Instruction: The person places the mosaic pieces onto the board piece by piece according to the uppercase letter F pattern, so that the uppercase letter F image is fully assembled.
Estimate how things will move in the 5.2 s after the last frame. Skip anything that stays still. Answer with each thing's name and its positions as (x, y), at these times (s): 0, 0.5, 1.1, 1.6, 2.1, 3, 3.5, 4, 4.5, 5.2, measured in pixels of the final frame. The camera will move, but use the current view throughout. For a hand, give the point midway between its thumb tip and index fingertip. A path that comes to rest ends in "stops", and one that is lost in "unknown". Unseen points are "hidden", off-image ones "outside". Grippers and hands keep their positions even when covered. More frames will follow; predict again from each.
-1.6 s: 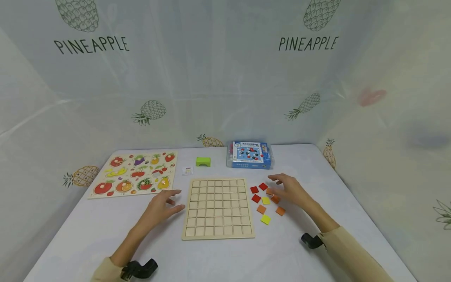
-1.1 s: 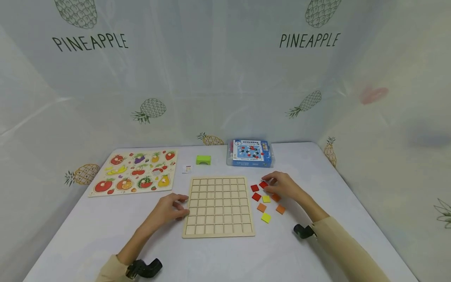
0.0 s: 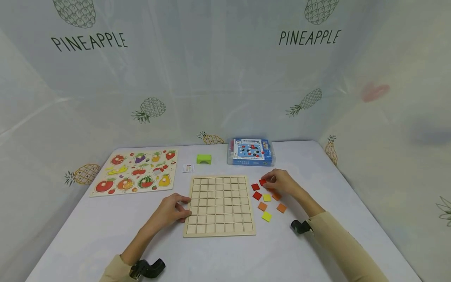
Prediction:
red square tile: (263, 183) (261, 180) (248, 179) (242, 181) (237, 182) (232, 183) (228, 185) stops
right hand: (264, 184) (263, 183) (249, 183) (242, 184) (238, 186) (231, 186) (228, 187) (227, 188) (231, 184) (260, 187)

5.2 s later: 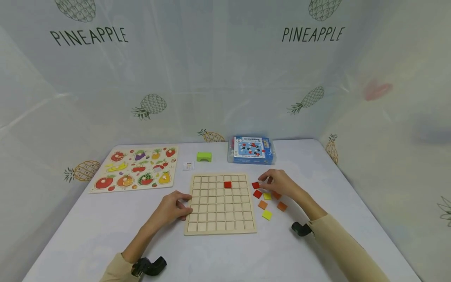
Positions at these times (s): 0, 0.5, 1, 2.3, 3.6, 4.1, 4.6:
red square tile: (256, 185) (256, 185) (256, 184) (248, 179) (221, 185) stops
right hand: (261, 185) (259, 187) (258, 187) (250, 183) (221, 187) stops

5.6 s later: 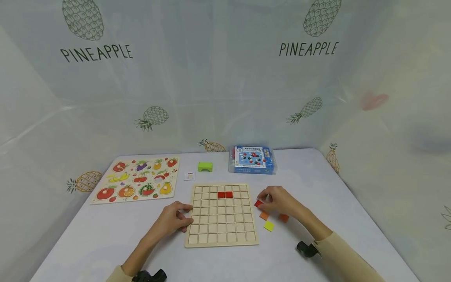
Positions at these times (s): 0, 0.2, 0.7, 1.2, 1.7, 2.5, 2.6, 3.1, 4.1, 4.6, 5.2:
red square tile: (258, 204) (259, 204) (257, 201) (257, 198) (246, 191) (221, 190) (218, 191) (214, 194) stops
right hand: (260, 206) (260, 208) (258, 205) (258, 201) (246, 194) (221, 194) (219, 194) (213, 197) (212, 198) (216, 197) (247, 196)

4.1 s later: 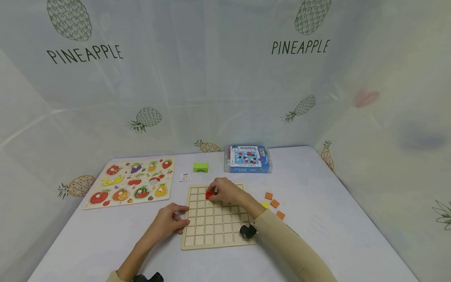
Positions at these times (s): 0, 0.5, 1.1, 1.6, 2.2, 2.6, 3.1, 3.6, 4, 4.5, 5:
orange square tile: (268, 196) (268, 196) (268, 196) (268, 196) (268, 195) (268, 194) (268, 194) (262, 191) (251, 190) (226, 194) (214, 199)
right hand: (208, 199) (212, 198) (243, 195) (271, 196) (271, 198) (270, 198) (270, 197) (263, 194) (252, 193) (226, 197) (213, 202)

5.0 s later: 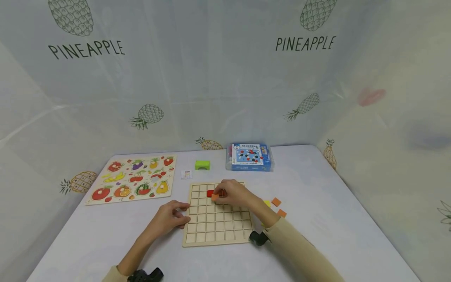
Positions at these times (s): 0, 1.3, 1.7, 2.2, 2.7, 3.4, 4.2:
right hand: (214, 200) (210, 203) (226, 198) (263, 199) (277, 206) stops

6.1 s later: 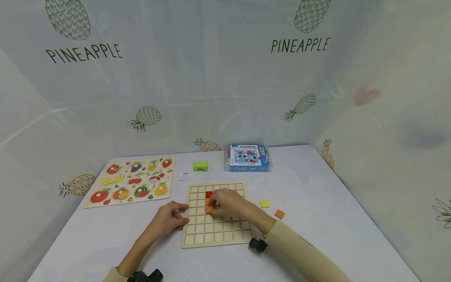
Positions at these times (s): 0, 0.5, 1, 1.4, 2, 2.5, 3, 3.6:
right hand: (209, 212) (209, 212) (209, 212) (217, 206) (253, 203) (277, 214) (282, 219) (283, 217)

